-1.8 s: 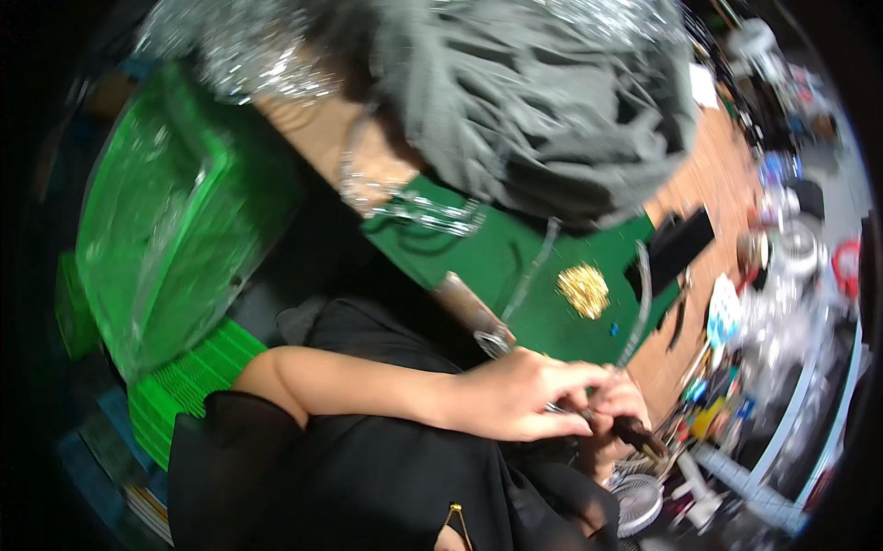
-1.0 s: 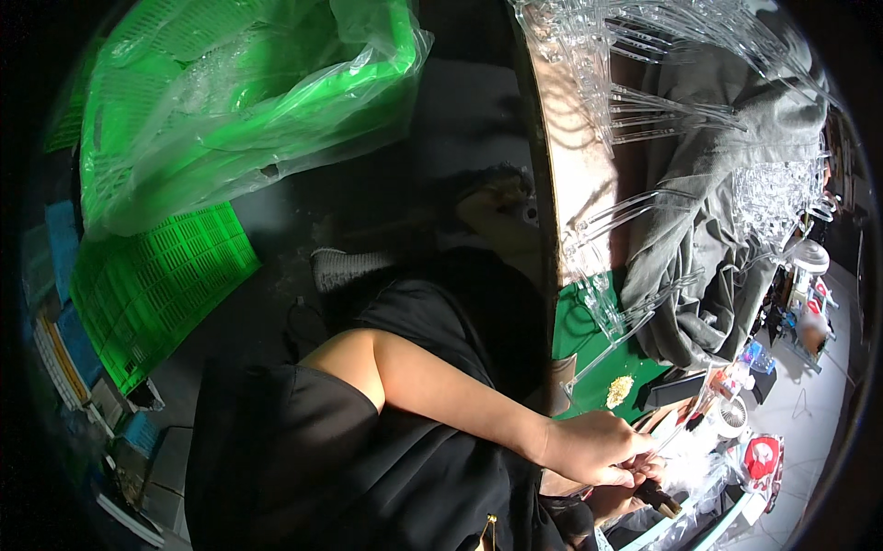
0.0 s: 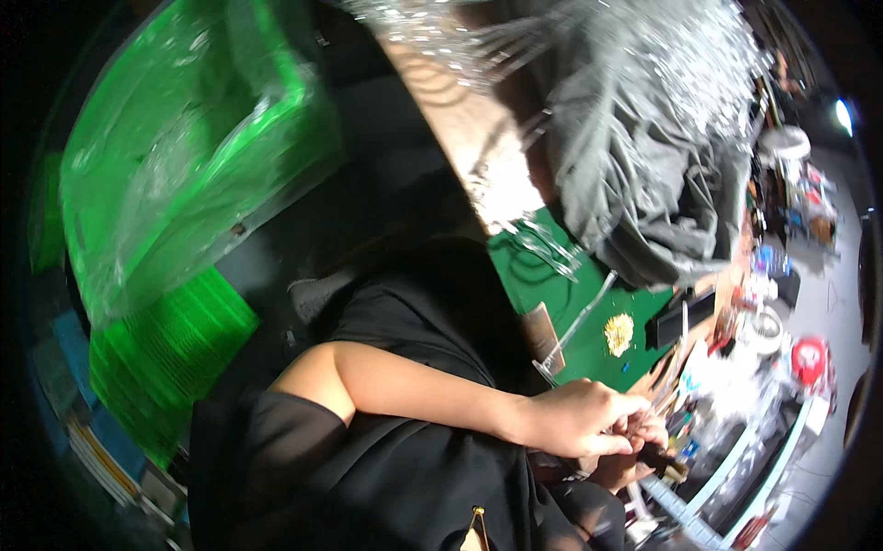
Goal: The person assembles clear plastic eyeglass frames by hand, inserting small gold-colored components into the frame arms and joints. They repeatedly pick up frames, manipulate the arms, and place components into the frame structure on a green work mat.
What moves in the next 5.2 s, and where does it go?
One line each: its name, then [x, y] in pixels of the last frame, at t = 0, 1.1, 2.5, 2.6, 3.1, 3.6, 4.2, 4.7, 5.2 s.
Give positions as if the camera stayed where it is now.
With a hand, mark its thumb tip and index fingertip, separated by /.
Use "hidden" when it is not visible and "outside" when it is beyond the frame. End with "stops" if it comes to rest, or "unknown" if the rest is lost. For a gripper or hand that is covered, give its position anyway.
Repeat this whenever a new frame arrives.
clear plastic eyeglass frame: [586, 380] [642, 354] [624, 385] [624, 387] [623, 390] [619, 388] stops
dark brown pliers: [657, 459] [593, 356] [654, 439] [653, 441] [649, 442] [622, 431] [604, 427] stops
left hand: [626, 451]/[645, 414] [630, 409]/[648, 349] [611, 432]/[640, 388] [612, 433]/[641, 391] [609, 435]/[639, 395] [607, 433]/[638, 398] [606, 429]/[634, 390] stops
right hand: [636, 441]/[636, 439] [587, 363]/[600, 351] [630, 422]/[635, 416] [629, 423]/[634, 417] [621, 426]/[630, 421] [602, 423]/[618, 411] [599, 434]/[584, 429] [597, 433]/[584, 435] [592, 434]/[581, 435]

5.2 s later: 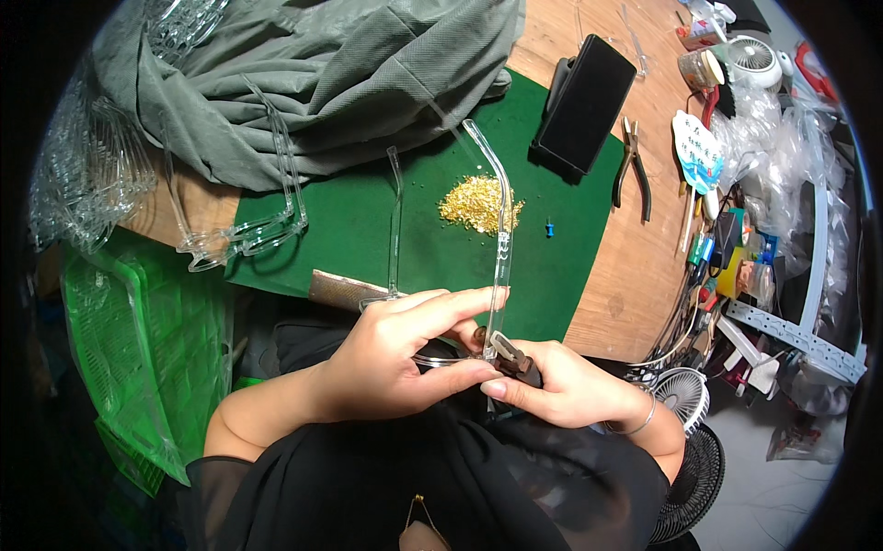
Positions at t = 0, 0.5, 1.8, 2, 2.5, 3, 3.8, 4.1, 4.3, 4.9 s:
clear plastic eyeglass frame: [444, 310] [440, 312] [427, 305] [439, 306] [436, 326] [440, 328] [435, 332] stops
dark brown pliers: [515, 361] [515, 348] [510, 248] [573, 347] [581, 372] [580, 360] [578, 386] [520, 362] [517, 373] [511, 363]
left hand: [477, 373]/[495, 285] [478, 363]/[495, 284] [470, 376]/[479, 283] [482, 377]/[494, 289] [481, 389]/[500, 308] [489, 397]/[508, 313] [486, 399]/[502, 313] [476, 397]/[498, 313] [475, 394]/[493, 312] [468, 381]/[488, 301]
right hand: [482, 388]/[495, 383] [481, 370]/[510, 360] [494, 256]/[500, 248] [498, 331]/[512, 332] [492, 367]/[505, 348] [494, 367]/[509, 347] [493, 369]/[508, 352] [493, 387]/[495, 382] [493, 397]/[500, 395] [489, 376]/[513, 362]

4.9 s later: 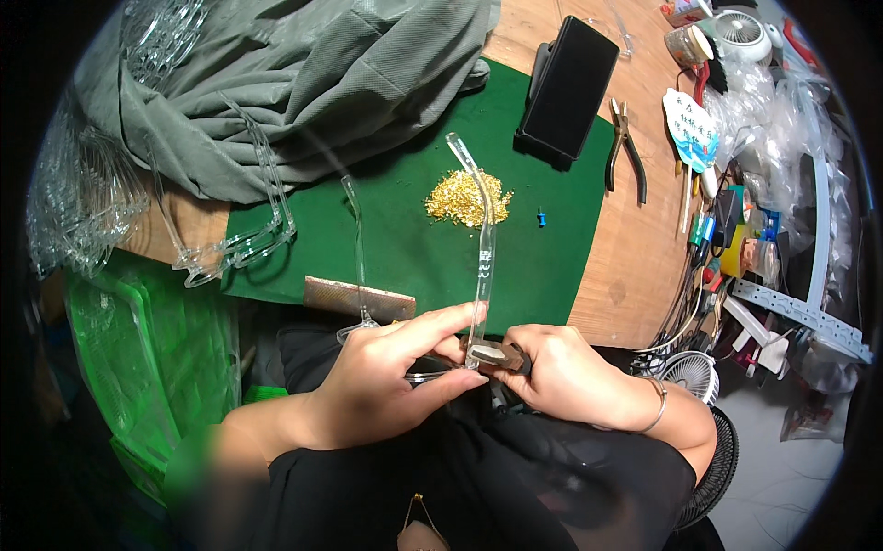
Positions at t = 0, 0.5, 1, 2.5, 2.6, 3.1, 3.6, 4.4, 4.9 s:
clear plastic eyeglass frame: [421, 331] [421, 313] [424, 311] [424, 353] [410, 352] [223, 244] [203, 231] [238, 232] [249, 233]
dark brown pliers: [508, 358] [511, 352] [514, 363] [528, 269] [530, 273] [519, 270] [507, 273] [545, 264] [535, 269]
left hand: [462, 379]/[477, 296] [467, 371]/[476, 287] [471, 400]/[496, 351] [458, 431]/[460, 314] [449, 433]/[437, 315] [300, 236]/[282, 233] [281, 221]/[242, 225] [308, 227]/[277, 210] [152, 65]/[145, 64]
right hand: [485, 373]/[510, 356] [489, 383]/[494, 384] [509, 346]/[513, 321] [495, 291]/[501, 283] [496, 291]/[501, 284] [489, 286]/[495, 280] [482, 288]/[491, 278] [512, 282]/[516, 272] [500, 273]/[503, 276]

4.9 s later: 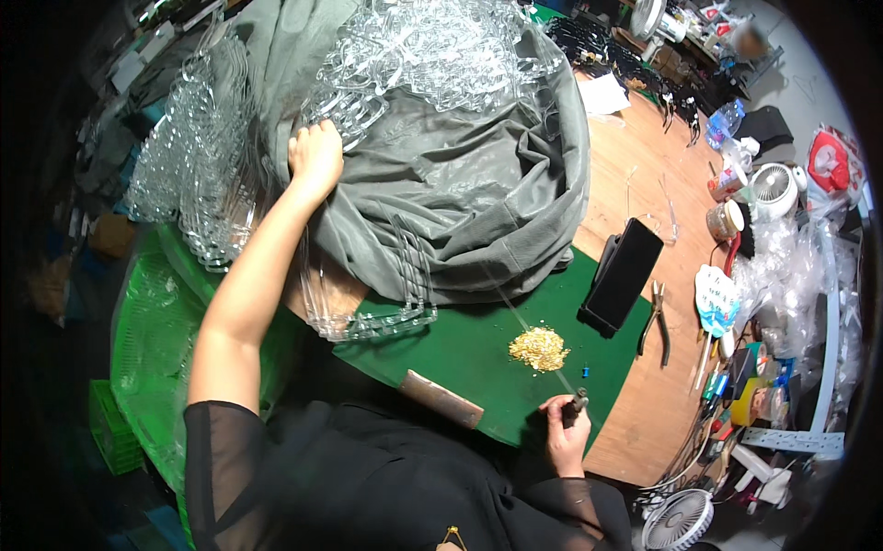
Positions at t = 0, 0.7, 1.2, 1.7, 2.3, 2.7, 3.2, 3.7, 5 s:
clear plastic eyeglass frame: [331, 117] [493, 330] [495, 366] [489, 381] [498, 394] [498, 392] [503, 395] [505, 401] [494, 401]
dark brown pliers: [574, 408] [510, 407] [549, 391] [568, 388] [581, 463] [588, 460] [592, 457] [566, 435] [545, 451]
left hand: [331, 138]/[325, 131] [450, 415]/[456, 315] [495, 454]/[514, 390] [515, 449]/[528, 376] [521, 464]/[539, 395] [518, 471]/[539, 399] [517, 475]/[543, 404] [518, 467]/[538, 400] [522, 457]/[532, 397]
right hand: [548, 406]/[549, 409] [528, 422]/[533, 381] [549, 399]/[553, 382] [553, 401]/[557, 390] [521, 440]/[535, 433] [523, 445]/[536, 435] [526, 446]/[539, 438] [543, 444]/[526, 446] [526, 461]/[531, 461]

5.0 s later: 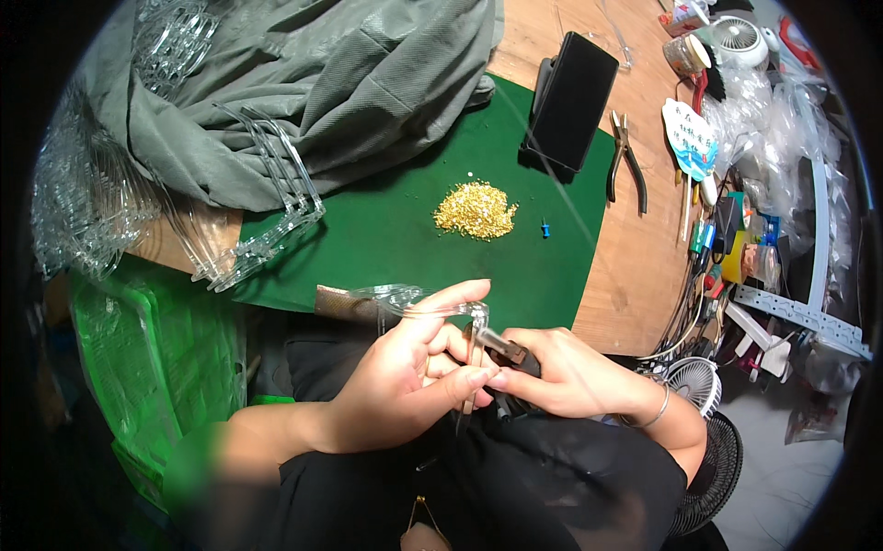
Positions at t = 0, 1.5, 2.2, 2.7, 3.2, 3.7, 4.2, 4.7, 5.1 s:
clear plastic eyeglass frame: [421, 306] [435, 268] [390, 238] [415, 272] [422, 294] [424, 298] [439, 311] [438, 313] [427, 301]
dark brown pliers: [513, 354] [500, 344] [517, 254] [501, 257] [575, 364] [575, 384] [574, 396] [567, 401] [579, 379]
left hand: [479, 380]/[475, 285] [479, 367]/[494, 297] [450, 391]/[448, 289] [470, 371]/[459, 257] [482, 401]/[488, 294] [483, 410]/[493, 302] [485, 412]/[499, 308] [484, 411]/[496, 307] [478, 400]/[489, 306]
right hand: [490, 376]/[500, 368] [497, 351]/[504, 326] [510, 275]/[512, 250] [497, 269]/[505, 256] [484, 353]/[503, 336] [482, 361]/[503, 348] [483, 363]/[501, 352] [477, 372]/[499, 351] [510, 353]/[526, 333]

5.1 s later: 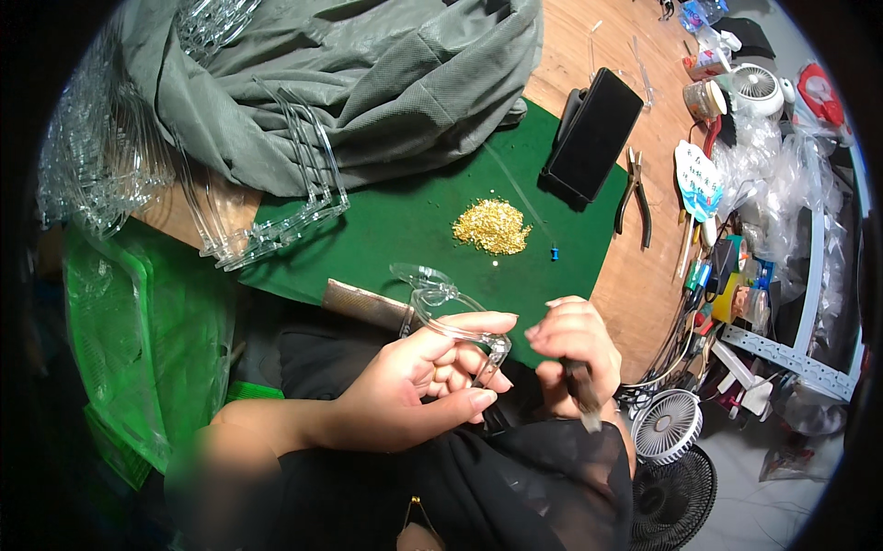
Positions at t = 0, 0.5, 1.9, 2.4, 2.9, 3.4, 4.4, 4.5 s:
clear plastic eyeglass frame: [446, 306] [444, 293] [454, 279] [423, 262] [417, 252] [465, 250] [486, 255] [486, 257]
dark brown pliers: [582, 391] [515, 367] [507, 372] [516, 337] [512, 286] [498, 275] [555, 421] [555, 420]
left hand: [487, 404]/[503, 317] [474, 396]/[498, 324] [501, 414]/[511, 342] [458, 379]/[473, 320] [459, 422]/[475, 369] [464, 360]/[414, 231] [482, 379]/[467, 240] [481, 378]/[468, 240]
right hand: [520, 363]/[536, 345] [513, 362]/[513, 342] [502, 377]/[507, 342] [511, 347]/[507, 314] [517, 301]/[518, 267] [502, 284]/[505, 267] [480, 381]/[494, 365] [481, 381]/[494, 366]

